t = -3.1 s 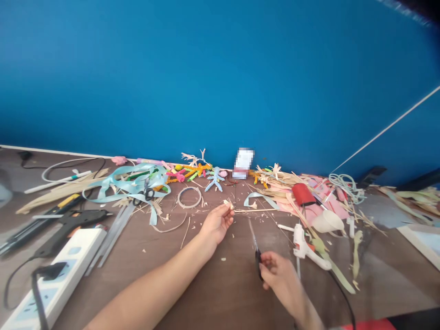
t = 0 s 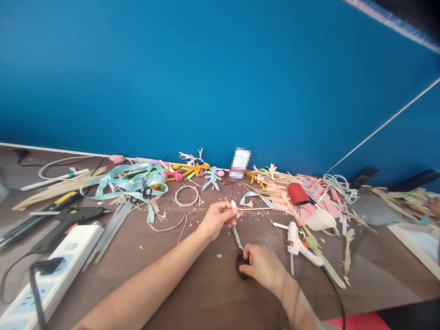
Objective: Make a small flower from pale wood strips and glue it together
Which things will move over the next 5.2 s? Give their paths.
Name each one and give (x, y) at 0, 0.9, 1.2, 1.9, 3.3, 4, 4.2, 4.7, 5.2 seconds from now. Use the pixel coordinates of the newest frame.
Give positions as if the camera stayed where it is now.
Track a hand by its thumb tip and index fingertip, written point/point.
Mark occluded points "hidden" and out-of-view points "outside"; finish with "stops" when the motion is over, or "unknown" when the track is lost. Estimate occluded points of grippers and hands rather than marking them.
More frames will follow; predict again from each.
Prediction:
small pale wood-strip flower: (234, 206) (238, 212) (237, 211) (239, 211) (235, 211) (238, 211) (238, 211) stops
left hand: (239, 209)/(239, 214) (239, 220)/(239, 219) (239, 217)/(239, 219) (238, 219)/(239, 218) (236, 220)/(236, 219) (239, 221)/(238, 218) (239, 222)/(238, 219) (238, 220)/(237, 220) (241, 223)/(239, 220)
right hand: (247, 265)/(247, 263) (238, 212)/(239, 214) (236, 214)/(237, 215) (238, 213)/(239, 216) (236, 215)/(236, 215) (237, 214)/(238, 213) (237, 215)/(238, 214) stops

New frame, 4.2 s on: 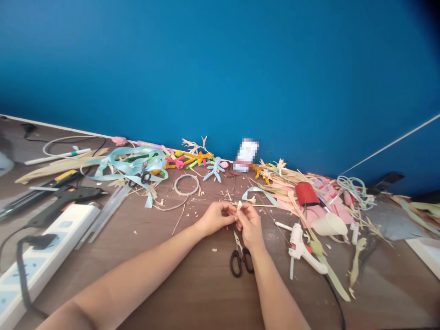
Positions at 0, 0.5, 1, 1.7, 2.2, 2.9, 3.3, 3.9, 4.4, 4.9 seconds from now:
small pale wood-strip flower: (239, 206) (239, 209) (241, 209) (240, 210) (242, 214) (244, 222) (243, 223) (241, 219) (236, 204) (239, 209)
left hand: (239, 218)/(238, 215) (238, 216)/(236, 215) (240, 219)/(239, 216) (240, 216)/(237, 216) (241, 220)/(239, 220) (242, 222)/(242, 223) (242, 222)/(242, 224) (240, 221)/(239, 221) (237, 212)/(235, 212) (239, 214)/(237, 214)
right hand: (237, 210)/(239, 209) (236, 212)/(238, 212) (238, 211)/(241, 212) (240, 211)/(241, 211) (244, 210)/(245, 215) (243, 214)/(246, 220) (244, 214)/(246, 220) (243, 214)/(246, 220) (244, 212)/(245, 210) (241, 216)/(241, 211)

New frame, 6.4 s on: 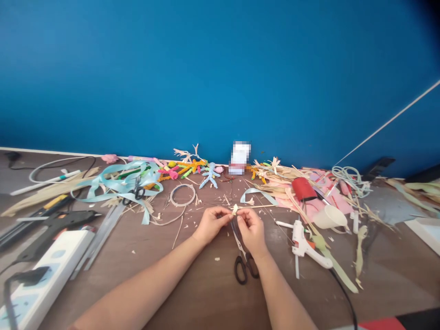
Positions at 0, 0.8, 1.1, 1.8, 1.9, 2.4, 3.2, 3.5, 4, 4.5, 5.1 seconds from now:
small pale wood-strip flower: (235, 210) (237, 218) (238, 216) (241, 216) (242, 216) (241, 217) (241, 215) (241, 222) (239, 214) (238, 211) (235, 212)
left hand: (233, 216)/(232, 216) (237, 220)/(236, 221) (237, 220)/(237, 220) (239, 220)/(239, 220) (239, 219)/(239, 220) (239, 220)/(239, 221) (239, 220)/(238, 221) (240, 223)/(239, 224) (237, 218)/(236, 219) stops
right hand: (239, 217)/(238, 215) (238, 215)/(239, 220) (239, 214)/(240, 219) (247, 211)/(242, 218) (247, 211)/(243, 218) (243, 214)/(244, 220) (241, 215)/(241, 219) (242, 215)/(243, 222) (241, 216)/(241, 216) (312, 241)/(310, 225) (314, 256)/(311, 240)

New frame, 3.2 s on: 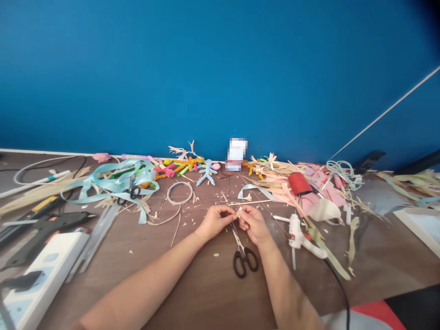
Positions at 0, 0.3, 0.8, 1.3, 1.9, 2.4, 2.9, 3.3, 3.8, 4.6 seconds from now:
white hot glue gun: (298, 236) (298, 236) (298, 236) (298, 236) (300, 232) (281, 242) (275, 247) (273, 248) (271, 253) (269, 255)
left hand: (237, 216)/(237, 217) (239, 219)/(237, 220) (235, 215)/(235, 215) (235, 214)/(234, 214) (234, 217)/(232, 215) (237, 219)/(235, 217) (239, 225)/(238, 224) stops
right hand: (239, 211)/(240, 215) (240, 211)/(242, 218) (239, 212)/(240, 212) (309, 234)/(307, 219) (310, 248)/(307, 232) (282, 249)/(268, 252) (271, 251)/(262, 259) (268, 254)/(265, 264) (260, 261)/(268, 268) (259, 264)/(276, 273)

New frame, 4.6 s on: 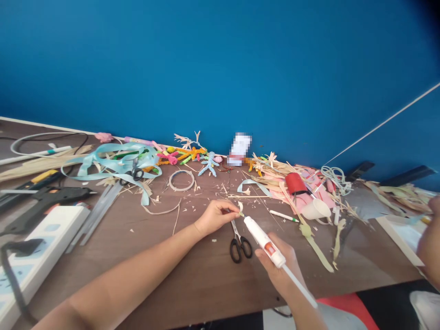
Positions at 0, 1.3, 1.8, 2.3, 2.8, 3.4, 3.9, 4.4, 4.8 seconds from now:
white hot glue gun: (265, 243) (264, 245) (265, 245) (265, 246) (264, 245) (263, 245) (263, 247) (281, 234) (285, 224)
right hand: (256, 249)/(271, 258) (256, 250)/(269, 258) (257, 251)/(270, 260) (256, 251)/(270, 260) (256, 251)/(269, 259) (255, 251)/(267, 258) (255, 252)/(268, 260) (273, 239)/(280, 236) (292, 233)/(291, 219)

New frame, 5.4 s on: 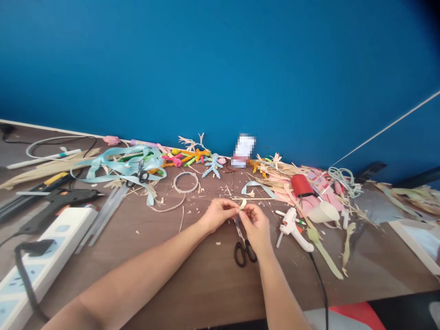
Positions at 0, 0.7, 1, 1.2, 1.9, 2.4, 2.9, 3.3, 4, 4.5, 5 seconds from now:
thin pale wood strip: hidden hidden hidden hidden hidden hidden hidden hidden hidden (283, 189) (262, 187)
right hand: (242, 211)/(243, 210) (241, 211)/(242, 211) (241, 211)/(241, 212) (242, 212)/(242, 214) (242, 214)/(242, 212) (242, 214)/(240, 215) (242, 216)/(243, 222) (243, 216)/(242, 221) (291, 198)/(287, 199) (288, 193)/(282, 193) (266, 189)/(265, 189)

